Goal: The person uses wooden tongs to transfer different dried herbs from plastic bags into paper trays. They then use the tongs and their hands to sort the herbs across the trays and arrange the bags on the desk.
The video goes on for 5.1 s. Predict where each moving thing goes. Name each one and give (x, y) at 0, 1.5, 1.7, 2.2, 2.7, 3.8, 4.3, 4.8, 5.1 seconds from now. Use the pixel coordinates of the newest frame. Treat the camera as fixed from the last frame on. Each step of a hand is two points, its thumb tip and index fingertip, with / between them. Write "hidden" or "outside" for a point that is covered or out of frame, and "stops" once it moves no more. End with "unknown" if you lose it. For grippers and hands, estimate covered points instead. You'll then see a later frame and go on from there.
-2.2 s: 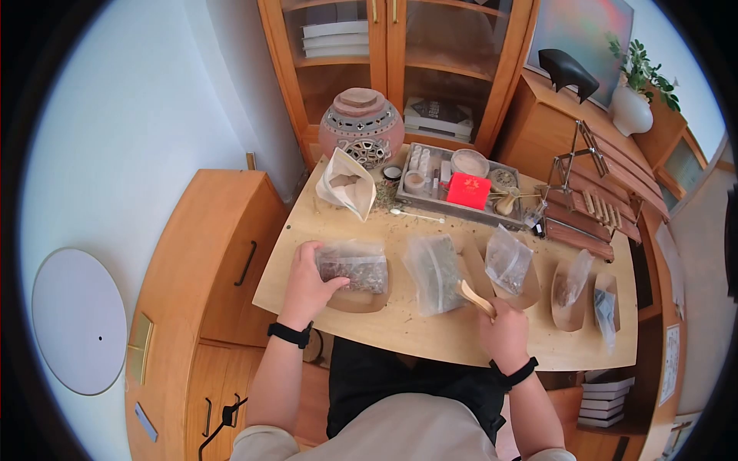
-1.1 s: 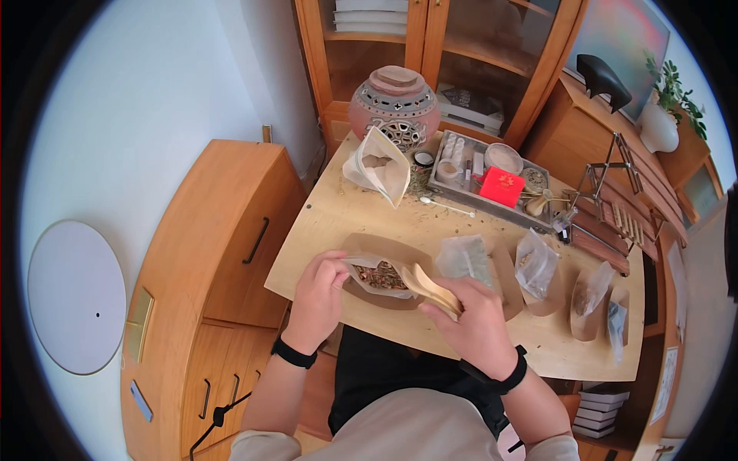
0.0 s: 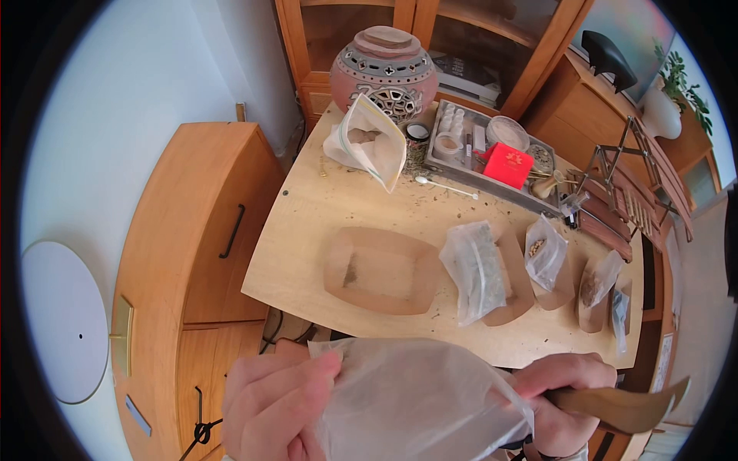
wooden tongs: (617, 406) (431, 338) (404, 340) (391, 349) (410, 363) (398, 332) (393, 306) (419, 271) (407, 278)
plastic bag of mixed reddish-brown herbs: (415, 403) (358, 309) (371, 321) (362, 322) (339, 312) (334, 304) (337, 282) (303, 278) (304, 282)
left hand: (339, 401)/(302, 369) (297, 282)/(335, 258) (312, 291)/(351, 268) (295, 290)/(323, 273) (289, 293)/(305, 270) (264, 293)/(287, 273) (273, 280)/(291, 250) (246, 283)/(261, 253) (249, 287)/(263, 257)
right hand: (508, 403)/(511, 388) (498, 377)/(480, 334) (476, 374)/(477, 356) (451, 378)/(453, 365) (477, 387)/(480, 380) (435, 357)/(467, 360) (431, 322)/(449, 322) (447, 284)/(460, 287) (426, 291)/(441, 291)

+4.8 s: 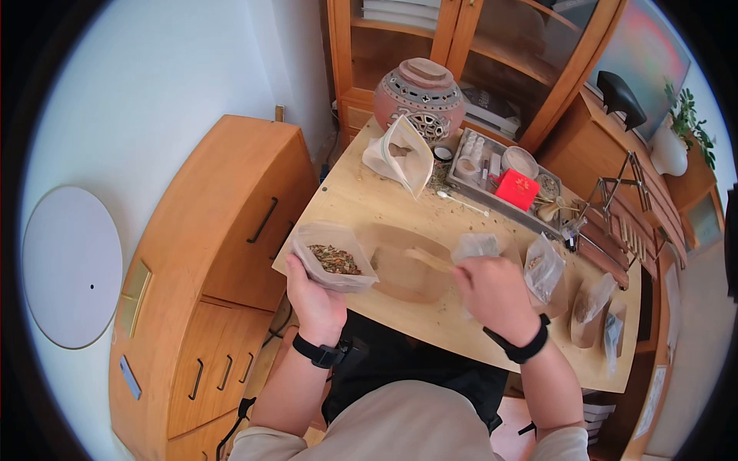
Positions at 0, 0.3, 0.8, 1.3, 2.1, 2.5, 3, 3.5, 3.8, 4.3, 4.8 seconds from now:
wooden tongs: (434, 260) (422, 268) (407, 279) (376, 293) (366, 288) (368, 285) (386, 274) (435, 266) (422, 274) (404, 233) (372, 233)
plastic bag of mixed reddish-brown herbs: (334, 258) (334, 262) (338, 271) (349, 283) (359, 284) (356, 282) (357, 266) (333, 255) (332, 256) (336, 254) (330, 256)
left hand: (286, 254)/(301, 232) (286, 258)/(302, 237) (291, 261)/(311, 242) (298, 264)/(323, 254) (307, 263)/(333, 260) (306, 264)/(333, 251) (307, 257)/(331, 236) (287, 252)/(307, 230) (287, 254)/(305, 230) (294, 250)/(308, 227) (277, 269)/(291, 234)
right hand: (455, 273)/(465, 278) (437, 282)/(450, 284) (448, 305)/(458, 288) (413, 320)/(433, 321) (396, 315)/(414, 314) (395, 314)/(416, 316) (413, 303)/(435, 306) (455, 286)/(468, 290) (438, 291)/(453, 296) (411, 274)/(428, 248) (370, 259)/(385, 261)

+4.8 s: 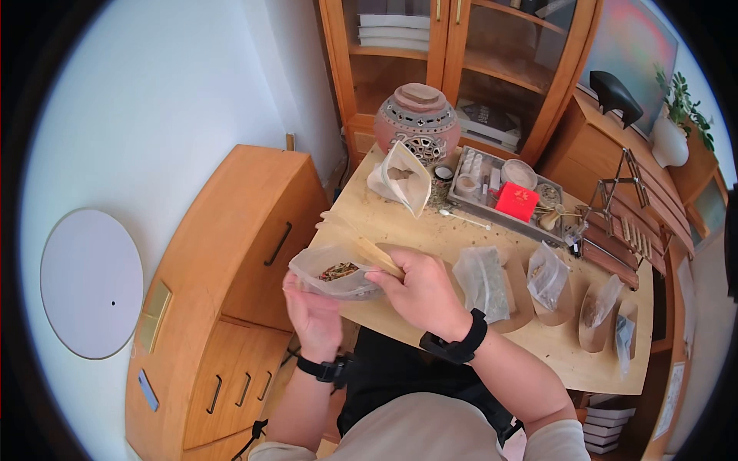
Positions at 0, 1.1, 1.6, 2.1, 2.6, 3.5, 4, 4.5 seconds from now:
wooden tongs: (371, 251) (406, 297) (398, 276) (411, 277) (415, 279) (415, 281) (413, 279) (423, 307)
plastic bag of mixed reddish-brown herbs: (336, 273) (340, 248) (321, 241) (324, 247) (339, 241) (330, 250) stops
left hand: (289, 286)/(301, 255) (335, 260)/(326, 261) (313, 256)/(306, 254) (318, 255)/(308, 253) (324, 258)/(331, 230) (318, 260)/(301, 241) (312, 259)/(296, 239) (309, 250)/(288, 238)
right hand: (370, 274)/(385, 276) (422, 319)/(429, 314) (406, 302)/(416, 301) (417, 306)/(427, 305) (423, 305)/(435, 307) (422, 307)/(434, 308) (421, 306)/(429, 304) (436, 335)/(439, 319)

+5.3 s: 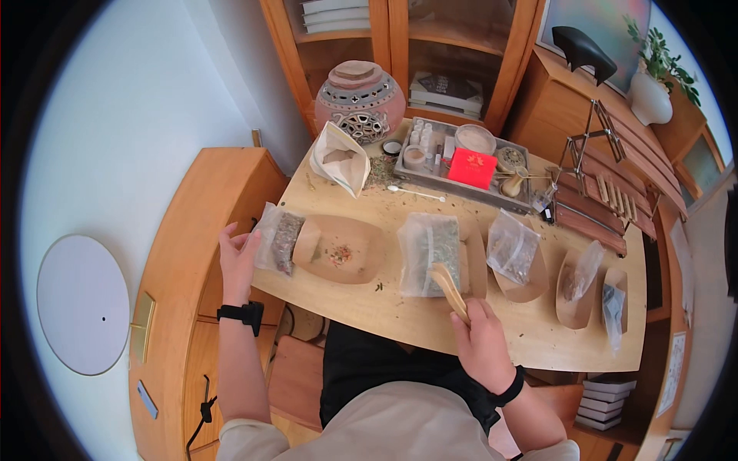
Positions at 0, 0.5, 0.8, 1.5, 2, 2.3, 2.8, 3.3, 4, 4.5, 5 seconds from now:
wooden tongs: (450, 292) (323, 288) (298, 294) (305, 284) (471, 270) (484, 290) (467, 285) (469, 302) (467, 309) (457, 306) (428, 281)
plastic bag of green herbs: (430, 254) (430, 254) (430, 254) (430, 254) (430, 254) (430, 254) (430, 254) (430, 254) (426, 265) (403, 266) (397, 269)
left hand: (253, 232)/(232, 224) (259, 240)/(248, 229) (259, 242)/(249, 226) (264, 239)/(254, 224) (243, 226)/(249, 227) (248, 217)/(254, 224) (252, 218)/(257, 227) (408, 310)/(399, 282) (403, 279)/(401, 275) (403, 307)/(399, 299) (404, 304)/(391, 290)
right hand: (454, 320)/(461, 315) (344, 315)/(353, 304) (321, 317)/(326, 305) (326, 305)/(331, 293) (471, 300)/(478, 293) (483, 308)/(491, 300) (467, 304)/(475, 302) (468, 319)/(475, 327) (467, 326)/(473, 335) (455, 324)/(460, 322) (457, 302)/(461, 291)

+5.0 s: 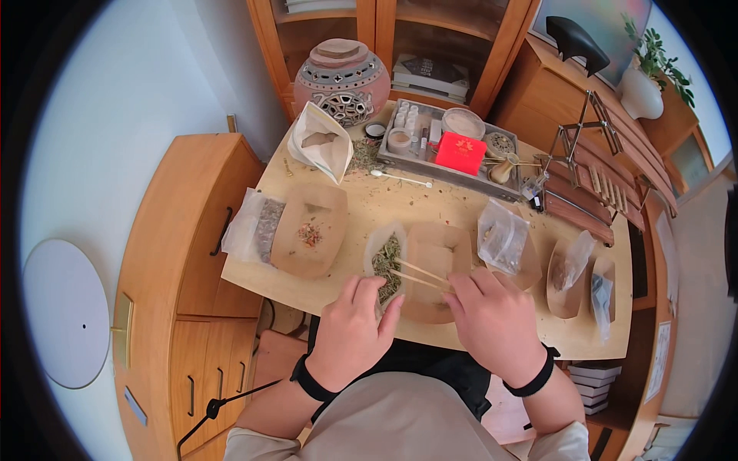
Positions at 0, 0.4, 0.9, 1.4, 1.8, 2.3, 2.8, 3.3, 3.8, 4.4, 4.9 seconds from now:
wooden tongs: (422, 275) (402, 281) (403, 274) (409, 269) (415, 267) (457, 259) (459, 279) (452, 274) (407, 280) (472, 264) (470, 274)
plastic bag of green herbs: (386, 262) (387, 266) (397, 269) (398, 270) (392, 267) (387, 267) (385, 268) (389, 268) (399, 269) (396, 269) (383, 269)
left hand: (395, 299)/(382, 286) (399, 309)/(378, 288) (399, 311)/(378, 292) (405, 312)/(379, 293) (402, 309)/(374, 286) (398, 306)/(370, 280) (392, 301)/(370, 272) (393, 295)/(375, 270) (393, 300)/(381, 276) (392, 298)/(374, 275) (390, 297)/(354, 265)
right hand: (453, 297)/(458, 286) (440, 304)/(445, 302) (433, 300)/(444, 292) (445, 290)/(451, 287) (454, 288)/(458, 285) (484, 279)/(499, 285) (478, 294)/(490, 296) (478, 294)/(491, 292) (444, 301)/(447, 298) (497, 283)/(508, 286) (487, 291)/(494, 291)

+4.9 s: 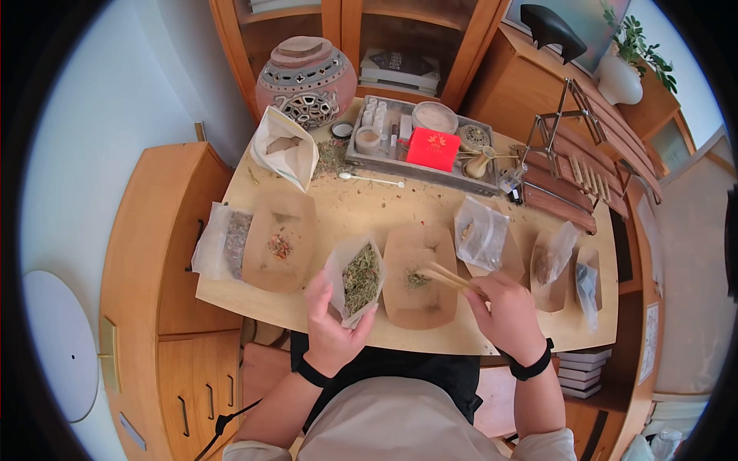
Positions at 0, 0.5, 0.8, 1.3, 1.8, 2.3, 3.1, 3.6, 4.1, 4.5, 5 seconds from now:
wooden tongs: (450, 278) (447, 285) (442, 281) (447, 283) (452, 283) (439, 263) (486, 284) (461, 336) (508, 312) (516, 298) (539, 296)
plastic bag of green herbs: (357, 278) (352, 266) (352, 263) (350, 267) (373, 222) (414, 185) (422, 179) (410, 177) stops
plastic bag of brown herb chunks: (481, 233) (481, 233) (481, 233) (481, 233) (481, 233) (481, 233) (481, 233) (481, 233) (473, 275) (477, 260) (442, 314)
brown paper tray: (420, 275) (420, 275) (420, 275) (420, 275) (428, 284) (420, 269) (431, 261) stops
brown paper tray: (496, 255) (496, 255) (496, 255) (496, 255) (496, 255) (496, 255) (513, 259) (526, 303) (546, 302) stops
left hand: (368, 307)/(326, 279) (346, 288)/(301, 248) (342, 286)/(314, 250) (341, 293)/(312, 262) (343, 234)/(359, 210) (375, 171)/(387, 168) (398, 166)/(400, 143) (360, 227)/(364, 200) (456, 295)/(454, 284) (474, 289)/(478, 285) (431, 338)/(438, 326)
right hand: (469, 294)/(476, 294) (447, 307)/(463, 300) (446, 304)/(457, 296) (451, 306)/(463, 296) (460, 304)/(470, 296) (444, 286)/(453, 280) (490, 302)/(493, 297) (472, 353)/(471, 336) (503, 320)/(512, 315) (516, 320)/(524, 309) (536, 312)/(543, 308)

